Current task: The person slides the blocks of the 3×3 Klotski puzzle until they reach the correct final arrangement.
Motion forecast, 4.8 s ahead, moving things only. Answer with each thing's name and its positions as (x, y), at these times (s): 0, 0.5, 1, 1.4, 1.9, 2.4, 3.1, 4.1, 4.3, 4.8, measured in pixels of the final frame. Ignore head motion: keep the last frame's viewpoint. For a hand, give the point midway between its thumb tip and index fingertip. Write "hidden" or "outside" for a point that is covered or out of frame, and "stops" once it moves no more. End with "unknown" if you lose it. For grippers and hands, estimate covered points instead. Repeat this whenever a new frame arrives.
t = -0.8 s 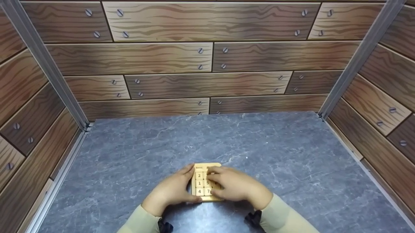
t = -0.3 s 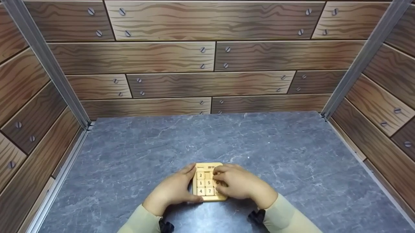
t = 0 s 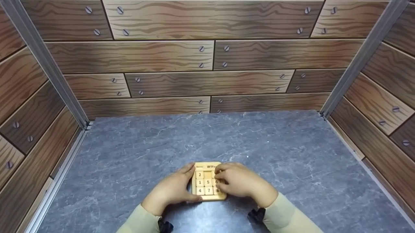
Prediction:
right hand: (221, 182) (209, 186) (213, 186) (217, 184) (210, 190) (211, 187) (212, 186) (211, 196) (215, 197) (218, 204)

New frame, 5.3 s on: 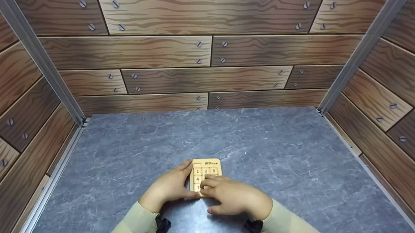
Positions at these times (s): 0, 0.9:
right hand: (209, 200) (223, 199)

